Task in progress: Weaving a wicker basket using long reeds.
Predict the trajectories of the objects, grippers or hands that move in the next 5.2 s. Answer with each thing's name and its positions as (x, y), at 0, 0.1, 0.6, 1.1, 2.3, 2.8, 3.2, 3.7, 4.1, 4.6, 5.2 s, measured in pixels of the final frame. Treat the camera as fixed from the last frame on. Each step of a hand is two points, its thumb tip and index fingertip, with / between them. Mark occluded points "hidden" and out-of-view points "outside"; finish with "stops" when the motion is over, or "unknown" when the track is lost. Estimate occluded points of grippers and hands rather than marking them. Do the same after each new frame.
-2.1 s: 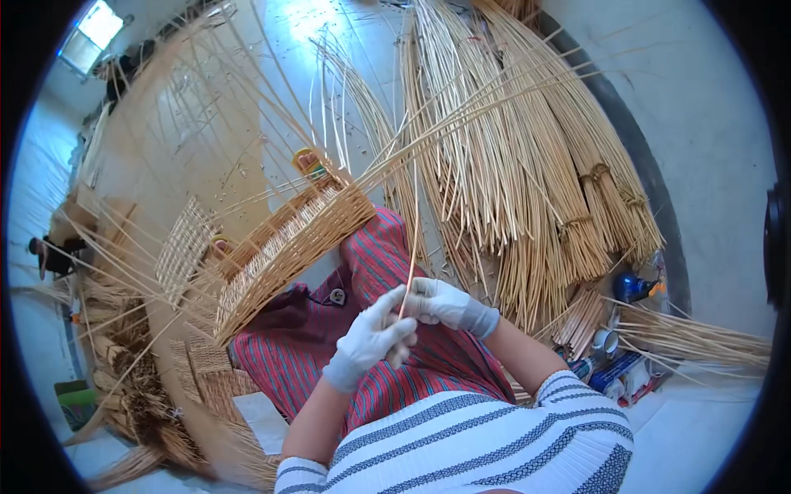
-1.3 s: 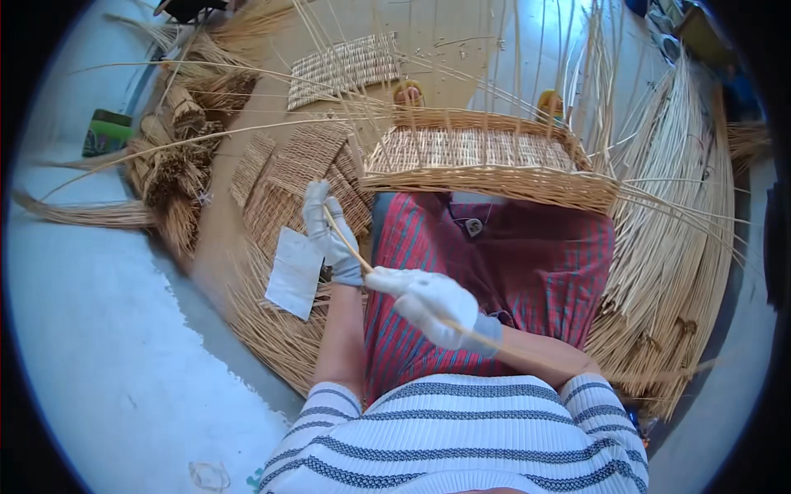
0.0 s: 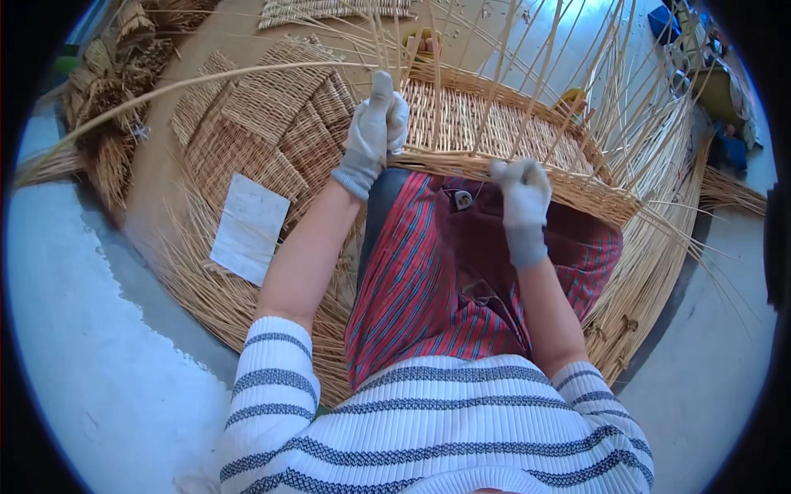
long single reed: (519, 164) (559, 167) (499, 96) (511, 87) (611, 180) hidden hidden hidden hidden hidden hidden
left hand: (375, 76)/(394, 123) (355, 76)/(393, 119) (416, 144)/(404, 128) (416, 137)/(404, 124) (414, 110)/(386, 116) (477, 138)/(465, 135) (457, 137)/(454, 114) (525, 142)/(508, 157) (564, 155)/(562, 146) (571, 166)/(563, 157) (628, 203)/(621, 200)
right hand: (492, 175)/(507, 190) (495, 153)/(511, 153) (479, 119)/(485, 82) (483, 99)/(499, 71) (573, 159)/(579, 156) (549, 88)/(561, 65) (580, 182)/(576, 172) (575, 84)/(605, 59) (612, 213)/(613, 206) (637, 225)/(640, 216) (633, 205)/(638, 195)

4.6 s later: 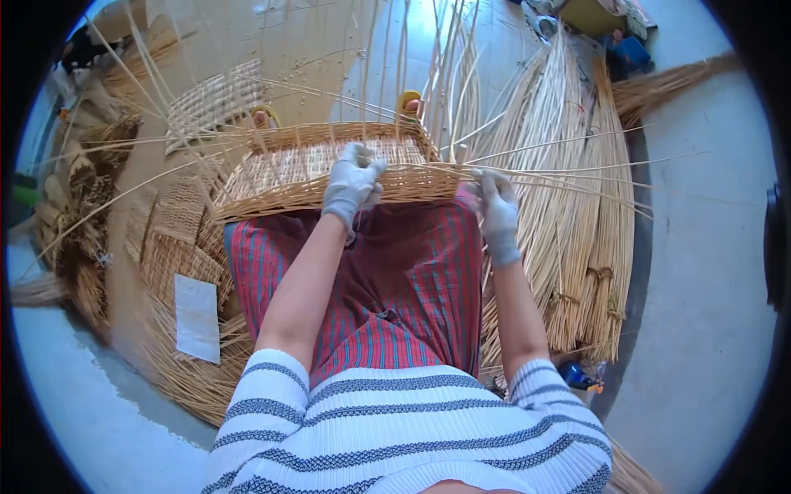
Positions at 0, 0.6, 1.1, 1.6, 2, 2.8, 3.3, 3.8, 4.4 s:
rectangular wicker basket: (340, 170) (337, 171) (331, 163) (331, 163) (331, 163) (303, 163) (255, 330) (404, 191) (368, 162)
small tape measure: hidden hidden hidden hidden hidden (504, 154) (498, 50) (476, 85) (453, 121)
left hand: (381, 159)/(372, 155) (436, 154)/(431, 156) (231, 299)/(240, 301) (242, 231)/(243, 229) (464, 186)/(454, 166) (170, 247)/(99, 113) (399, 416)/(359, 435) (505, 330)/(571, 283) (276, 145)/(274, 134)
right hand: (489, 169)/(490, 159) (474, 154)/(476, 142) (341, 242)/(340, 241) (347, 242)/(348, 239) (335, 220)/(338, 224) (490, 170)/(492, 152) (469, 76)/(491, 64) (586, 197)/(589, 194) (433, 143)/(465, 119)

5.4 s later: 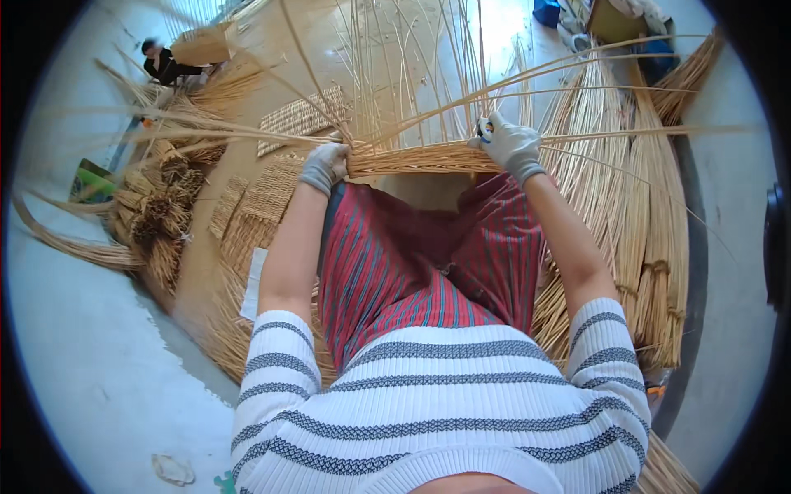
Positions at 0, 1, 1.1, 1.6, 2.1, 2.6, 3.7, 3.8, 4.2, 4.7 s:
rectangular wicker basket: (420, 158) (424, 182) (422, 179) (420, 177) (428, 181) stops
small tape measure: (484, 127) (493, 302) (493, 302) (493, 302) (493, 302) (493, 302) (493, 299) (487, 300) (418, 230) (318, 187)
left hand: (349, 143)/(353, 138) (457, 203)/(461, 157) (460, 204)/(460, 158) (459, 191)/(455, 152) (385, 204)/(378, 177) (386, 201)/(389, 173) (362, 209)/(348, 199) (362, 209)/(348, 200) (404, 231)/(403, 229) (321, 191)/(323, 188)
right hand: (473, 140)/(497, 126) (444, 134)/(451, 141) (434, 124)/(440, 140) (443, 125)/(451, 127) (451, 198)/(456, 153) (399, 202)/(416, 162) (485, 312)/(479, 289) (482, 307)/(479, 283) (433, 238)/(433, 220) (467, 186)/(474, 190)

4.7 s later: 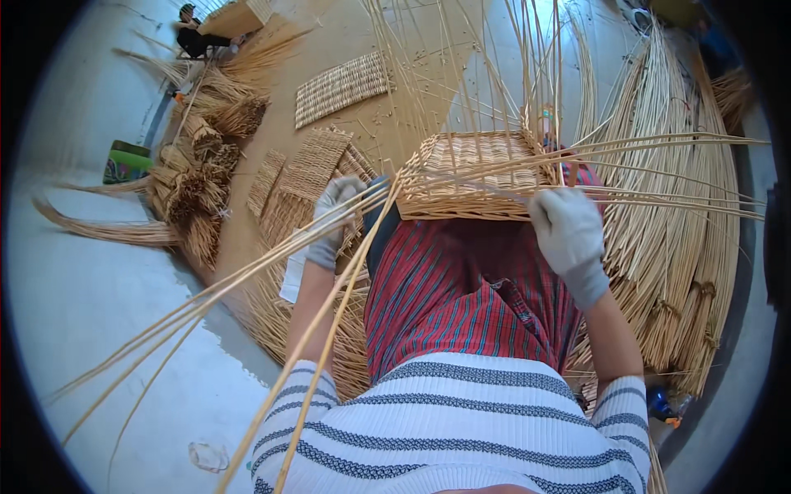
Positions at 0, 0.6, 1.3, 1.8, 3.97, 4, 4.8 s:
rectangular wicker basket: (476, 177) (476, 177) (476, 177) (476, 177) (494, 171) (494, 171) (480, 174)
small tape measure: (352, 198) (378, 168) (380, 167) (381, 166) (551, 324) stops
left hand: (359, 189)/(361, 183) (385, 166)/(388, 158) (383, 165)/(386, 157) (385, 163)/(387, 157) (463, 184)/(425, 134) (462, 185)/(424, 135) (447, 204)/(440, 183)
right hand: (531, 206)/(539, 211) (576, 147)/(585, 147) (583, 167)/(586, 165) (587, 164)/(588, 160) (424, 74)/(429, 69) (431, 75)/(438, 73) (526, 196)/(530, 190)

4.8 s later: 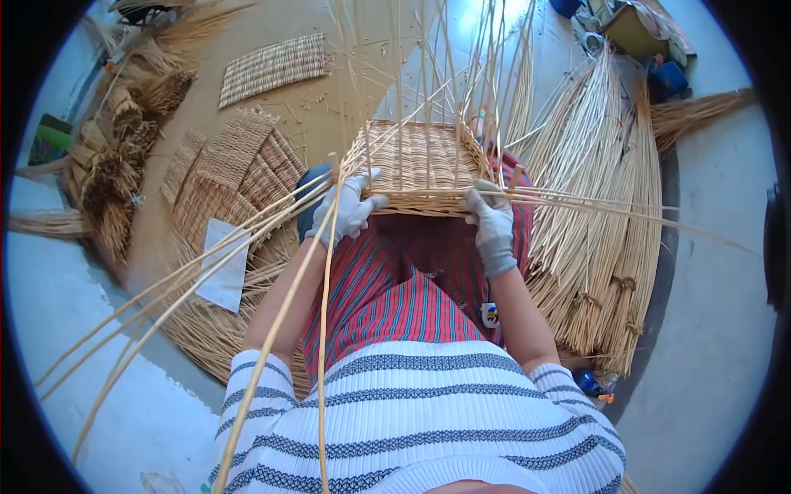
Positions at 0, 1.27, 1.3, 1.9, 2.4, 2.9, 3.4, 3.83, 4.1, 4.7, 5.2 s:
rectangular wicker basket: (418, 169) (424, 171) (423, 171) (420, 172) (420, 173) (430, 168) (434, 122) (461, 131) (455, 133) (438, 186) (415, 179)
left hand: (384, 199)/(377, 176) (406, 169)/(391, 168) (421, 178)/(406, 177) (432, 180)/(427, 186) (489, 176)/(482, 183) (401, 205)/(426, 166) (296, 79)/(301, 68) (339, 62)/(366, 69) (348, 68)/(368, 70) (290, 124)/(301, 108) (449, 209)/(455, 152)
right hand: (466, 195)/(469, 189) (505, 187)/(504, 183) (509, 191)/(509, 187) (529, 191)/(524, 182) (528, 126)/(539, 103) (470, 197)/(457, 166) (488, 164)/(501, 103) (548, 106)/(557, 107) (549, 129)/(547, 136) (537, 157)/(542, 160) (444, 122)/(440, 130)

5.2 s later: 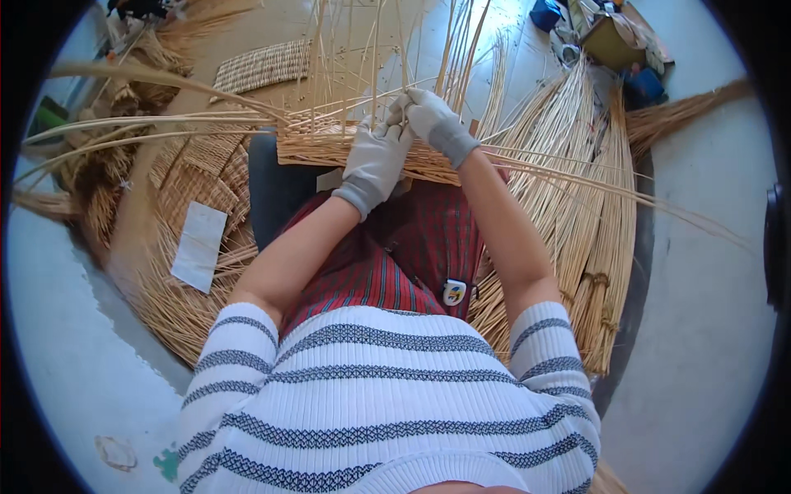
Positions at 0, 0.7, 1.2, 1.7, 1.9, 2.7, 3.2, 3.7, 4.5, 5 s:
rectangular wicker basket: (368, 148) (361, 147) (359, 143) (360, 144) (348, 141) (377, 136) (378, 136) (384, 136) (370, 144) (361, 135)
left hand: (401, 180)/(407, 127) (408, 175)/(414, 124) (444, 187)/(453, 120) (443, 187)/(451, 125) (442, 163)/(436, 129) (463, 128)/(466, 97) (266, 165)/(268, 163) (292, 158)/(287, 143) (284, 183)/(279, 137) (234, 133)/(262, 133)
right hand: (398, 102)/(395, 110) (412, 95)/(405, 87) (511, 170)/(506, 165) (502, 158)/(498, 145) (412, 134)/(395, 108) (457, 136)/(470, 143) (345, 178)/(338, 159) (243, 170)/(247, 166) (234, 292)/(242, 267) (387, 134)/(364, 143)

